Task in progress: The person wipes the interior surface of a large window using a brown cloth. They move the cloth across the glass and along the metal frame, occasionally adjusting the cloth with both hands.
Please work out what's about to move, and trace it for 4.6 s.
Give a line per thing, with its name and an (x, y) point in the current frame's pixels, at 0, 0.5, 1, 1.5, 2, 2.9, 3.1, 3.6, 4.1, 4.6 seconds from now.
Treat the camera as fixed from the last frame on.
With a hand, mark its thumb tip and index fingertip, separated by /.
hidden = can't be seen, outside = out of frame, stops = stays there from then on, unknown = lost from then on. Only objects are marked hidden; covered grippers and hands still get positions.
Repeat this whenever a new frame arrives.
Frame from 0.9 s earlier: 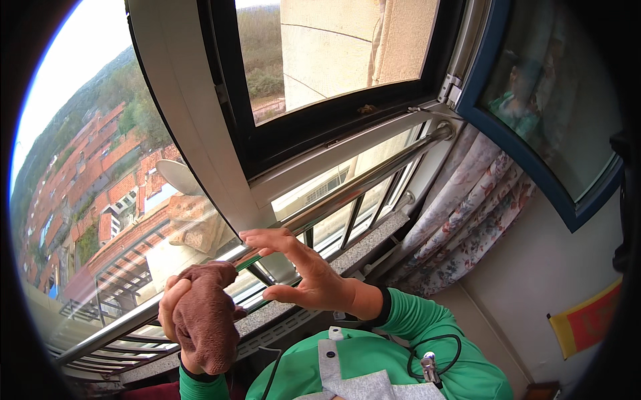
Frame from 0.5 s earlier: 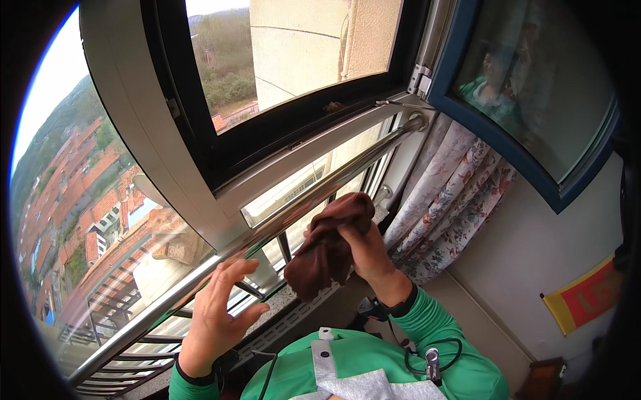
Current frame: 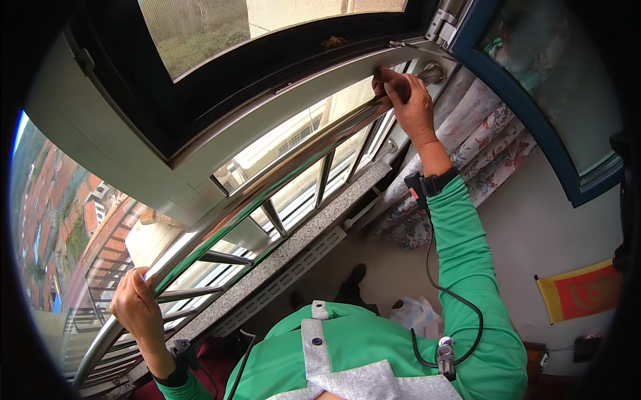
brown cloth: (392, 86) (389, 98) (418, 101) (421, 81) (411, 87) (348, 122) (266, 189) (323, 135) (298, 86) (203, 150)
left hand: (132, 271)/(143, 278) (105, 291)/(124, 292) (123, 276)/(137, 283) (131, 275)/(141, 282) (132, 273)/(143, 279) (143, 266)/(152, 273) (143, 264)/(152, 269) (145, 263)/(149, 266) (144, 266)/(152, 269) (143, 269)/(151, 269)
right hand: (382, 85)/(394, 80) (390, 81)/(397, 71) (419, 107)/(427, 95) (413, 77)/(423, 67) (409, 87)/(414, 75) (346, 130)/(345, 104) (244, 221)/(221, 195) (325, 142)/(317, 116) (299, 87)/(286, 74) (209, 146)/(196, 137)

